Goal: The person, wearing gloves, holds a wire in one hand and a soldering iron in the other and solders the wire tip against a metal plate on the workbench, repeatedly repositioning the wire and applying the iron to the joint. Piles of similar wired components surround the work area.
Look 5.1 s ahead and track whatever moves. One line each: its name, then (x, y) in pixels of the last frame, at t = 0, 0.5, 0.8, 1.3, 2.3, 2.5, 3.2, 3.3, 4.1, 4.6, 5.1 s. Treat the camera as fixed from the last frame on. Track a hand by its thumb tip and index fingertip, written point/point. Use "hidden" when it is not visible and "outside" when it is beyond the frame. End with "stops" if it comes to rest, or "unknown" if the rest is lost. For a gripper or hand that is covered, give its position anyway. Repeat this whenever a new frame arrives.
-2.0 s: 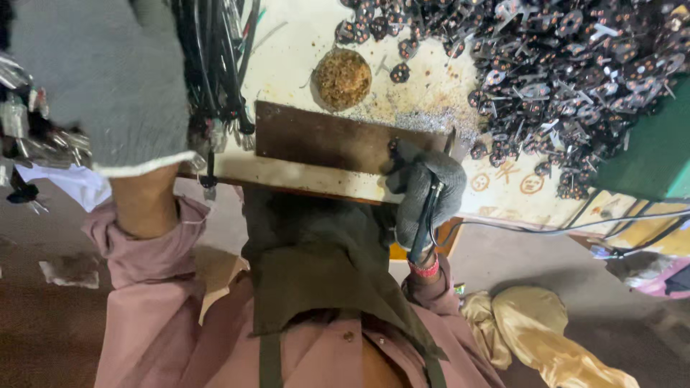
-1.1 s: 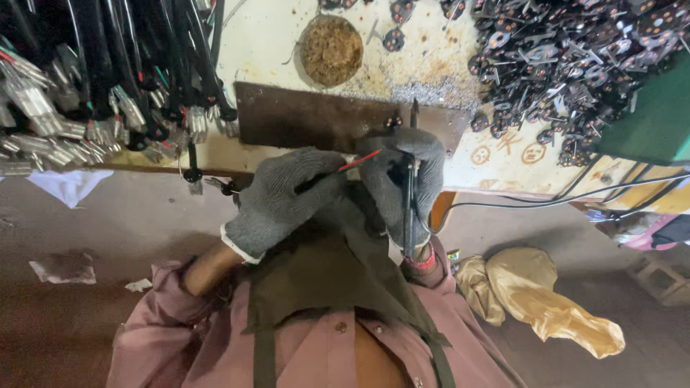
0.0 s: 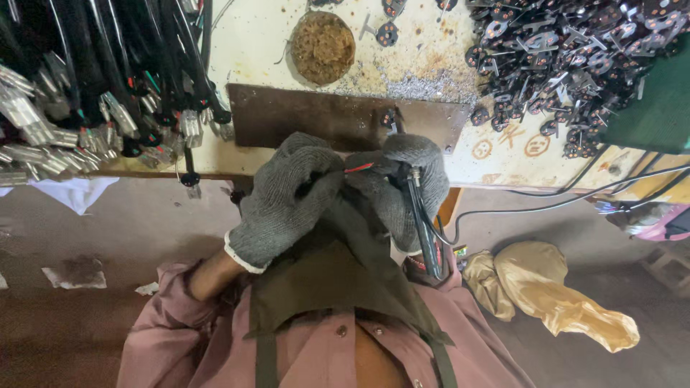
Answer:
blue-handled soldering iron: (416, 199) (406, 199) (412, 185) (409, 178) (418, 164) (393, 168) (397, 200) (397, 200) (391, 198) stops
black cable with red and green wires: (307, 183) (297, 184) (302, 181) (307, 174) (291, 151) (297, 159) (284, 157) (281, 157) (286, 155) stops
round black contact disc: (390, 119) (390, 119) (390, 119) (390, 119) (378, 130) (361, 132) (350, 127) stops
left hand: (333, 177)/(331, 165) (333, 182)/(337, 149) (335, 174)/(341, 157) (345, 167)/(346, 161) (327, 138)/(321, 128) (334, 142)/(329, 130) (338, 146)/(336, 131) (338, 145)/(337, 131) (345, 145)/(339, 136) (344, 142)/(342, 130) (341, 149)/(340, 132)
right hand: (358, 171)/(376, 156) (352, 168)/(360, 158) (360, 173)/(362, 152) (364, 158)/(399, 141) (378, 146)/(406, 133) (360, 145)/(380, 134) (377, 192)/(392, 176) (377, 195)/(390, 179) (368, 187)/(377, 168) (370, 187)/(378, 169) (369, 181)/(369, 169)

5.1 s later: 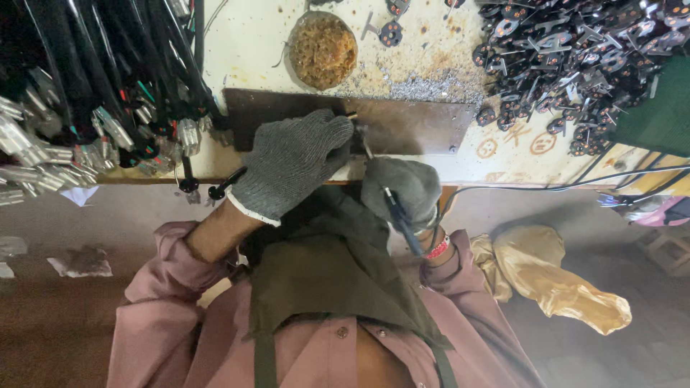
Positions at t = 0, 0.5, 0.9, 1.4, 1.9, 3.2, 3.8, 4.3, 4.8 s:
blue-handled soldering iron: (389, 197) (391, 195) (391, 196) (436, 169) (393, 190) (410, 184) (418, 174) (429, 175) (391, 179)
black cable with red and green wires: (282, 154) (285, 152) (285, 153) (286, 155) (285, 155) (303, 168) (306, 169) (241, 109) (300, 170)
left hand: (343, 151)/(342, 133) (343, 146)/(342, 131) (346, 145)/(341, 135) (346, 139)/(343, 133) (349, 137)/(340, 134) (345, 155)/(340, 143) (348, 157)/(345, 146) (286, 52)/(284, 56) (339, 160)/(340, 147)
right hand: (371, 180)/(371, 170) (370, 175)/(378, 169) (370, 186)/(377, 170) (430, 170)/(430, 143) (377, 163)/(375, 158) (368, 160)/(391, 139) (375, 158)/(409, 133) (391, 149)/(427, 137) (366, 154)/(378, 135)

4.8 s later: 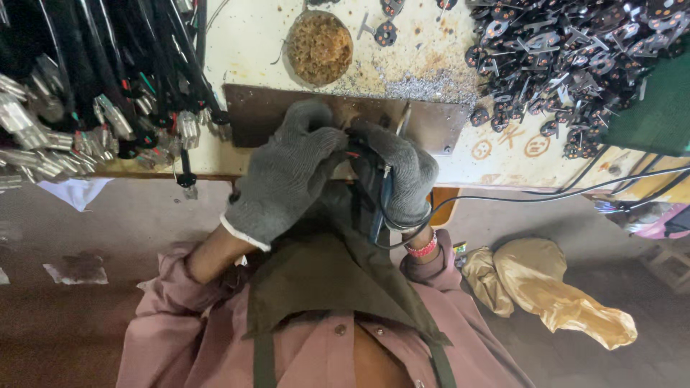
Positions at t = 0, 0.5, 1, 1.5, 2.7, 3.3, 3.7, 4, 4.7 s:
blue-handled soldering iron: (386, 178) (388, 171) (387, 170) (394, 197) (391, 194) (393, 190) (394, 190) (392, 193) (463, 215)
black cable with red and green wires: (296, 167) (300, 163) (284, 155) (282, 155) (281, 156) (280, 155) (282, 154) (282, 154) (267, 154)
round black contact disc: (355, 138) (359, 129) (354, 129) (352, 131) (351, 130) (354, 131) (352, 129) (352, 129) (337, 125)
left hand: (335, 157)/(336, 144) (346, 152)/(342, 142) (341, 138)/(333, 131) (343, 138)/(333, 128) (345, 153)/(340, 135) (343, 145)/(339, 134) (344, 146)/(339, 136) (342, 148)/(340, 136) (330, 137)/(324, 134)
right hand: (362, 153)/(374, 134) (353, 155)/(370, 130) (354, 146)/(364, 126) (368, 185)/(380, 174) (370, 187)/(378, 167) (370, 185)/(377, 163) (369, 183)/(376, 162) (369, 184)/(375, 159) (442, 198)/(453, 174)

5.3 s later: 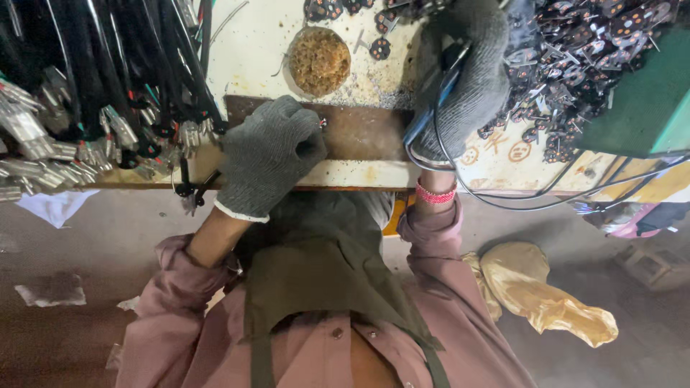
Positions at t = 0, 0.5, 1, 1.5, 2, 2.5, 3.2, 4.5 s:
blue-handled soldering iron: (450, 75) (443, 92) (410, 167) (451, 177) (407, 183) (457, 118) (457, 172) (397, 192)
black cable with red and green wires: (259, 153) (258, 154) (259, 152) (271, 166) (290, 159) hidden hidden hidden
black cable with red and green wires: hidden hidden hidden hidden hidden hidden (334, 200) (298, 188)
round black contact disc: (321, 123) (323, 123) (323, 122) (352, 142) (349, 146) hidden hidden hidden
left hand: (312, 132)/(306, 134) (311, 130)/(303, 135) (312, 130)/(304, 134) (340, 158)/(338, 147) (308, 169)/(302, 142) (440, 178)/(479, 150) (323, 219)/(337, 191) (327, 181)/(332, 162)
right hand: (431, 20)/outside (421, 49)/(436, 32) (391, 145)/(406, 125) (420, 147)/(424, 135) (384, 149)/(405, 143) (414, 140)/(438, 129) (423, 145)/(419, 135) (362, 176)/(376, 151)

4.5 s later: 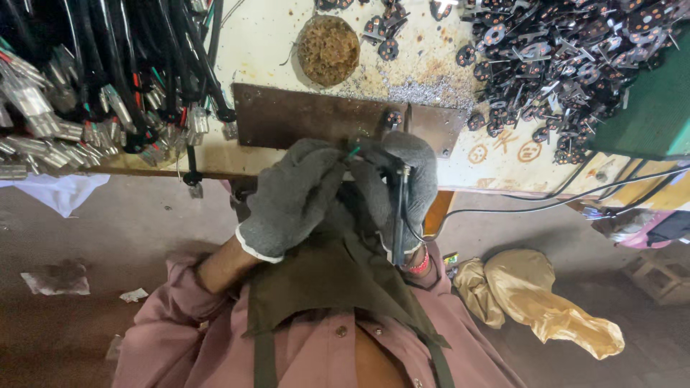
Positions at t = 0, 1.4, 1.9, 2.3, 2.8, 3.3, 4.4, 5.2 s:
blue-handled soldering iron: (402, 189) (440, 176) (421, 167) (408, 174) (399, 197) (391, 195) (395, 191) (396, 191)
black cable with red and green wires: (302, 181) (264, 145) (272, 164) (274, 160) stops
round black contact disc: (394, 119) (394, 119) (385, 126) (348, 127) stops
left hand: (332, 175)/(337, 155) (314, 107)/(306, 104) (316, 134)/(310, 130) (335, 143)/(331, 129) (343, 144)/(340, 129) (347, 144)/(344, 135) stops
right hand: (367, 171)/(382, 146) (396, 149)/(428, 129) (391, 139)/(413, 126) (367, 170)/(383, 156) (380, 186)/(389, 167) (367, 185)/(377, 166) (373, 187)/(380, 169) (372, 190)/(379, 166)

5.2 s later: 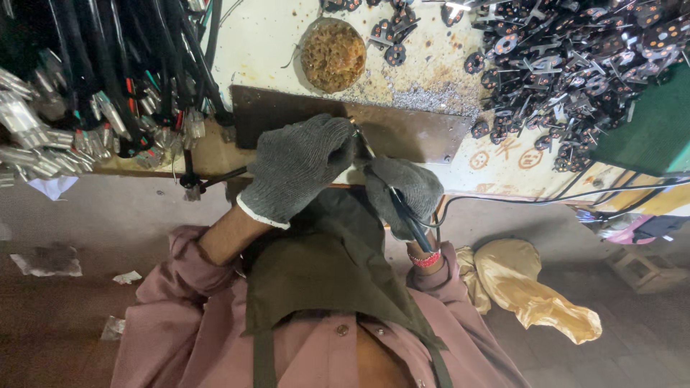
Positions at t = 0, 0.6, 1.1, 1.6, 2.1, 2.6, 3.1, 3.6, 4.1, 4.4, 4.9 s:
blue-handled soldering iron: (396, 195) (394, 194) (393, 195) (461, 212) (425, 177) (395, 162) (383, 197) (403, 194) (420, 185) (406, 186) (406, 186)
black cable with red and green wires: (275, 162) (273, 160) (274, 160) (270, 162) (279, 159) (283, 160) (282, 164) (295, 170) (304, 171) (304, 172) (307, 181)
round black contact disc: (354, 128) (354, 129) (354, 128) (349, 138) (361, 136) (363, 129) (362, 132) (366, 121) (362, 119) (361, 125) (359, 127)
left hand: (349, 145)/(344, 136) (348, 145)/(342, 140) (349, 144)/(341, 139) (345, 146)/(341, 141) (355, 147)/(349, 144) (357, 150)/(351, 141) (356, 138)/(344, 138) (360, 150)/(351, 131) (346, 162)/(347, 149) (346, 163)/(346, 153) (346, 176)/(347, 163)
right hand: (372, 193)/(379, 170) (370, 186)/(378, 166) (373, 188)/(381, 168) (448, 203)/(435, 184) (419, 176)/(412, 174) (373, 136)/(398, 128) (364, 170)/(375, 161) (367, 169)/(382, 154) (373, 163)/(409, 144) (367, 166)/(393, 150) (367, 170)/(399, 154)

